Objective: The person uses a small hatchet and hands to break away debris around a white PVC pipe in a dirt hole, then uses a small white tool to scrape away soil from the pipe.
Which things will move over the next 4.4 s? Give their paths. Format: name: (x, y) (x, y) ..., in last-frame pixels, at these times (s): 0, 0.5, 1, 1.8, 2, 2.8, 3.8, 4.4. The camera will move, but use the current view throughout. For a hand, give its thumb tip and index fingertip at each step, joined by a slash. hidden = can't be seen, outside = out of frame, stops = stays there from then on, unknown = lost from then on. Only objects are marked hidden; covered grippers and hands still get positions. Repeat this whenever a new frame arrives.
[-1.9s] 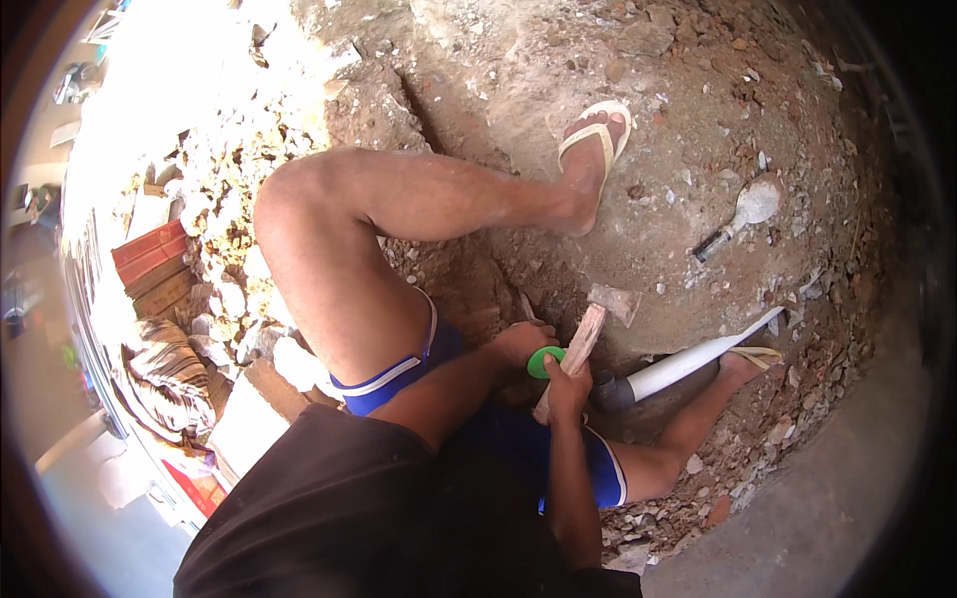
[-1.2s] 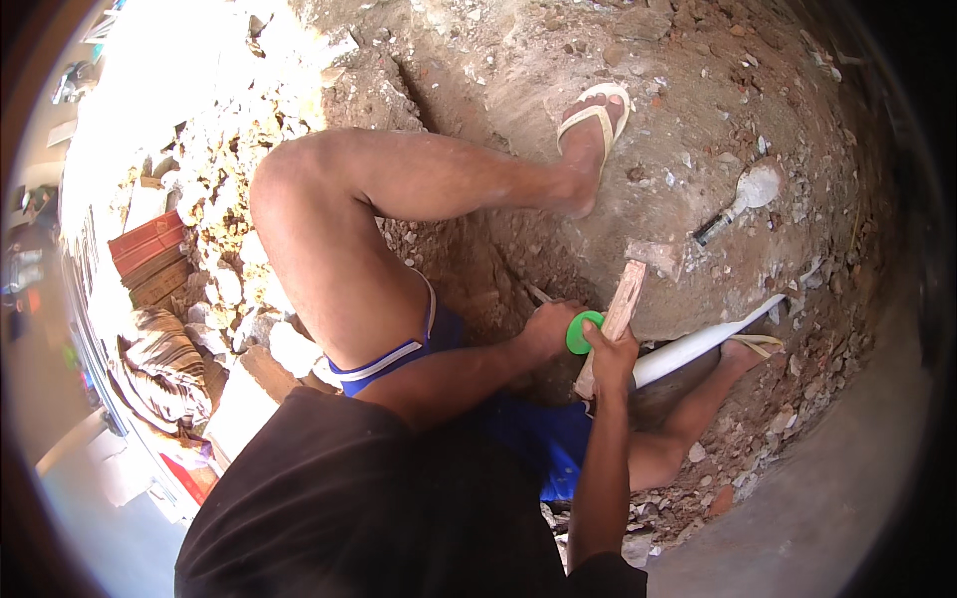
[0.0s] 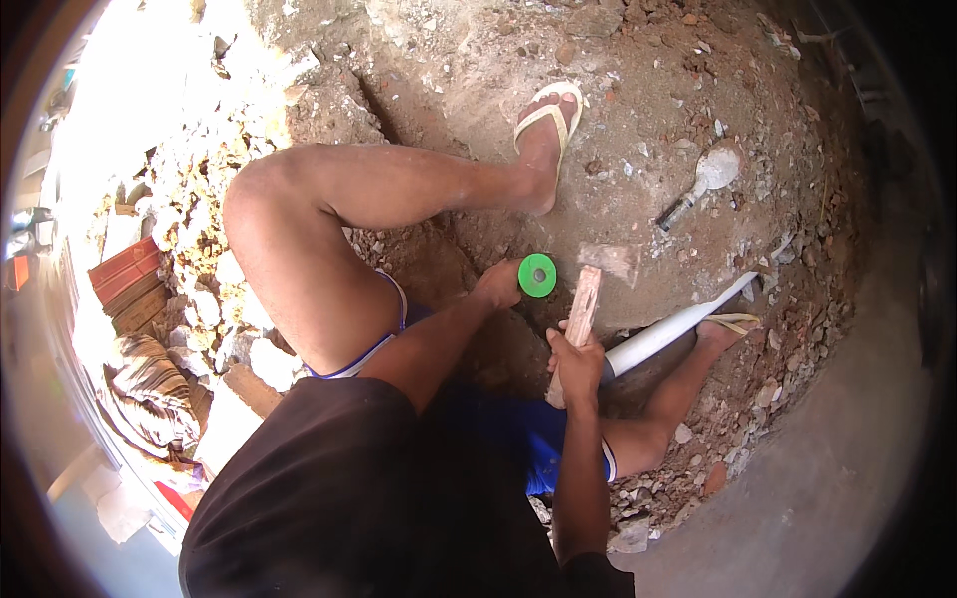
wooden-handled hatchet: (583, 311) (562, 302) (591, 299) (582, 270) (589, 267) (578, 315) (630, 314) (588, 342)
chisel with green hand guard: (531, 277) (516, 321) (544, 326) (535, 274) (531, 289) (516, 263) (504, 299) (521, 295)
left hand: (520, 288)/(532, 271) (534, 327)/(540, 316) (559, 335)/(564, 322) (546, 292)/(550, 282) (543, 299)/(545, 289) (515, 269)/(513, 260) (502, 305)/(509, 300) (521, 302)/(531, 291)
right hand: (551, 329)/(561, 324) (531, 314)/(542, 307) (559, 318)/(568, 314) (546, 285)/(554, 282) (551, 282)/(559, 280) (554, 329)/(560, 331) (593, 316)/(598, 319) (559, 350)/(565, 350)

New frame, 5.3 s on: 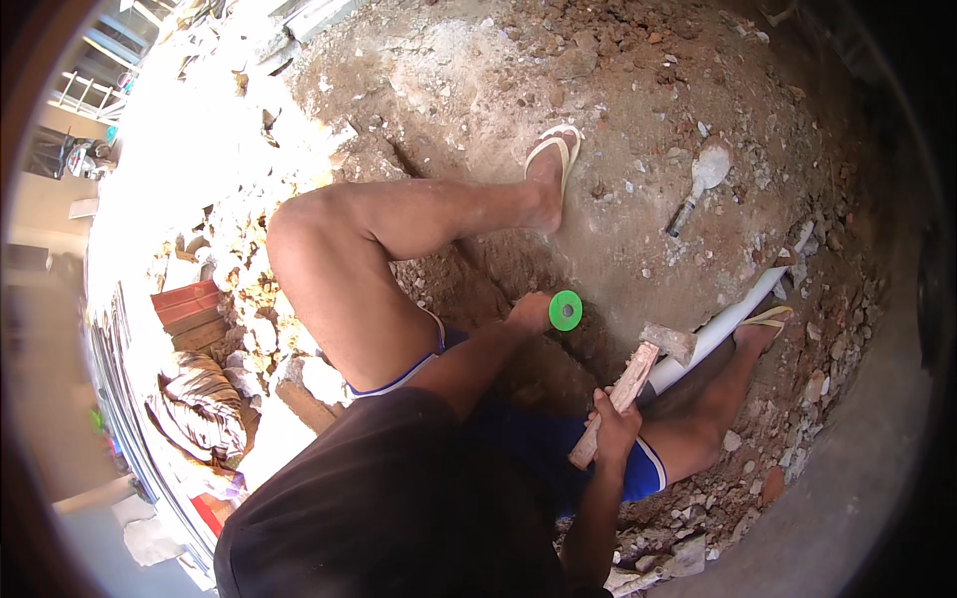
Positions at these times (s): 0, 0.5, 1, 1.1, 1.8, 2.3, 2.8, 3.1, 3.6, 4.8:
wooden-handled hatchet: (630, 383) (736, 342) (751, 301) (748, 300) (662, 306) (593, 290) (577, 323) (658, 271) (664, 79) (664, 79)
chisel with green hand guard: (558, 309) (551, 317) (558, 322) (558, 320) (556, 306) (550, 305) (547, 345) (601, 301) (600, 69) (610, 132)
small trowel with black handle: (700, 184) (700, 184) (700, 184) (700, 184) (700, 184) (700, 184) (700, 184) (700, 184) (700, 184) (589, 390)
left hand: (555, 314)/(552, 317) (552, 316)/(556, 309) (555, 320)/(554, 319) (552, 320)/(549, 320) (545, 310)/(552, 297) (544, 314)/(543, 302) (551, 343)/(557, 335) (600, 292)/(605, 276) (622, 52)/(603, 44) (520, 287)/(503, 275)
right hand: (602, 390)/(610, 388) (708, 352)/(726, 344) (725, 315)/(748, 306) (720, 317)/(745, 305) (636, 327)/(649, 325) (572, 311)/(580, 305) (561, 340)/(570, 332) (637, 291)/(644, 287) (689, 135)/(703, 134) (597, 385)/(595, 386)

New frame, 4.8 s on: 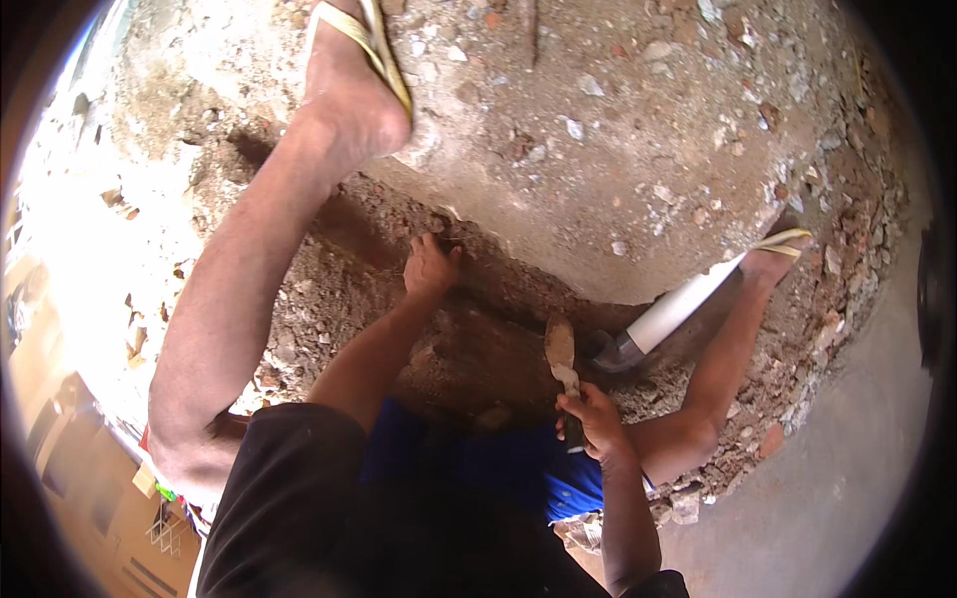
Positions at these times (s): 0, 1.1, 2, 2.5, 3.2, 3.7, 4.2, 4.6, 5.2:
small trowel with black handle: (565, 374) (529, 323) (571, 320) (553, 310) (497, 305) (561, 308) (582, 311) (496, 284) (487, 257)
left hand: (458, 253)/(432, 241) (483, 243)/(469, 240) (448, 225)/(423, 205) (470, 238)/(425, 228) (466, 244)/(440, 247) (517, 187)/(489, 188) (418, 193)/(429, 184) (405, 222)/(399, 213) (417, 226)/(411, 219)
right hand: (568, 397)/(568, 389) (494, 341)/(500, 340) (580, 352)/(593, 340) (578, 342)/(582, 328) (504, 322)/(511, 312) (570, 335)/(589, 308) (600, 357)/(613, 336) (512, 321)/(524, 309) (502, 300)/(510, 294)

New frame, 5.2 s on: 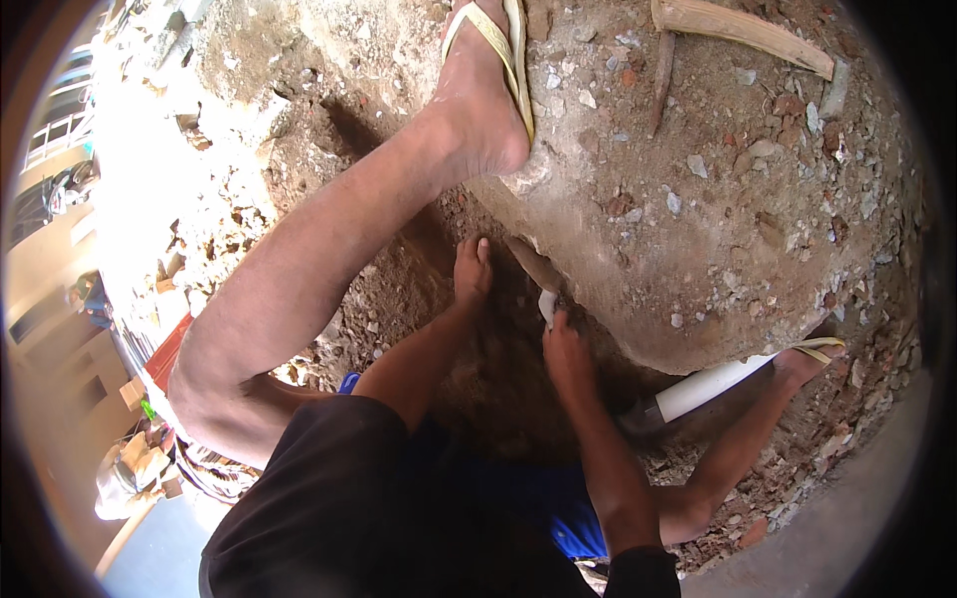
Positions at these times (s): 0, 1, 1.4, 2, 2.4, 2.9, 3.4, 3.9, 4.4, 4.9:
small trowel with black handle: (546, 292) (570, 344) (585, 342) (549, 324) (570, 337) (510, 301) (472, 259) (526, 267) (621, 387) (597, 365)
left hand: (488, 243)/(482, 234) (509, 259)/(498, 238) (521, 271)/(501, 261) (526, 283)/(515, 275) (556, 284)/(547, 270) (684, 329)/(685, 278) (681, 334)/(695, 295) (466, 249)/(470, 247) (540, 284)/(519, 260) (528, 283)/(516, 268)
right hand: (550, 336)/(559, 333) (570, 380)/(584, 376) (587, 372)/(601, 371) (549, 351)/(561, 348) (563, 372)/(574, 372) (519, 340)/(527, 305) (500, 299)/(496, 269) (549, 324)/(545, 289) (616, 420)/(628, 411) (597, 394)/(612, 392)

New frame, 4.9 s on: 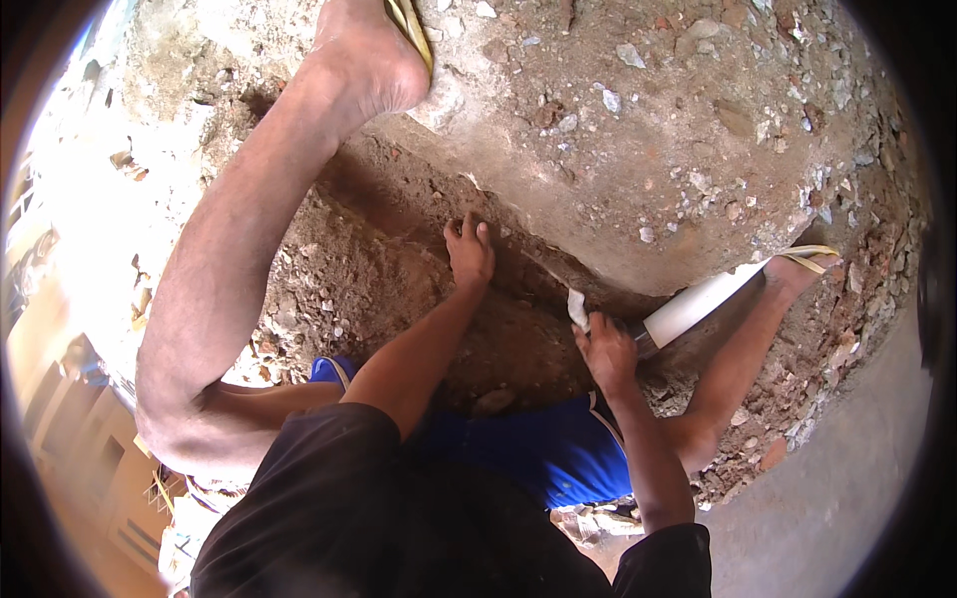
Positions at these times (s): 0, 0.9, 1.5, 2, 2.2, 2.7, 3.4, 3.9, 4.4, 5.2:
small trowel with black handle: (573, 299) (542, 271) (584, 256) (583, 333) (561, 308) (460, 253) (494, 242) (500, 247) (500, 267) (473, 232)
left hand: (484, 225)/(469, 213) (493, 242)/(482, 235) (522, 201)/(495, 145) (475, 217)/(468, 207) (483, 236)/(461, 209) (454, 192)/(452, 195) (422, 186)/(425, 186) (465, 202)/(442, 214) (480, 225)/(454, 226) (449, 231)/(446, 220)
right hand: (579, 329)/(595, 325) (566, 307)/(560, 298) (586, 316)/(586, 306) (580, 358)/(582, 360) (533, 337)/(534, 344) (463, 295)/(477, 278) (506, 283)/(515, 258) (528, 279)/(526, 266) (512, 307)/(510, 303) (506, 273)/(509, 248)

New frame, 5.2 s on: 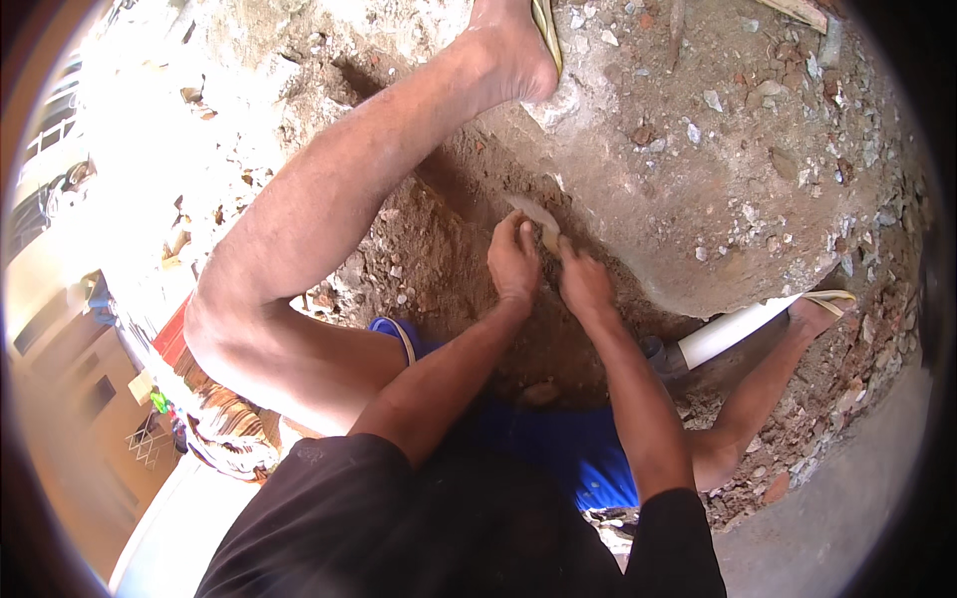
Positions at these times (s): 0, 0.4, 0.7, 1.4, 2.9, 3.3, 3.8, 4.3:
chisel with green hand guard: (676, 33) (676, 33) (676, 33) (676, 33) (676, 33) (676, 33) outside outside
small trowel with black handle: (546, 229) (570, 254) (565, 257) (541, 221) (805, 236) (826, 226) (869, 147) (869, 147)
left hand: (528, 223)/(525, 213) (514, 228)/(511, 217) (507, 226)/(500, 218) (490, 215)/(484, 207) (696, 116)/(694, 79) outside outside outside
right hand: (568, 273)/(573, 251) (580, 300)/(583, 282) (575, 295)/(577, 276) (551, 255)/(559, 237) (765, 274)/(767, 256) (787, 248)/(784, 240) (766, 50)/(763, 59) outside

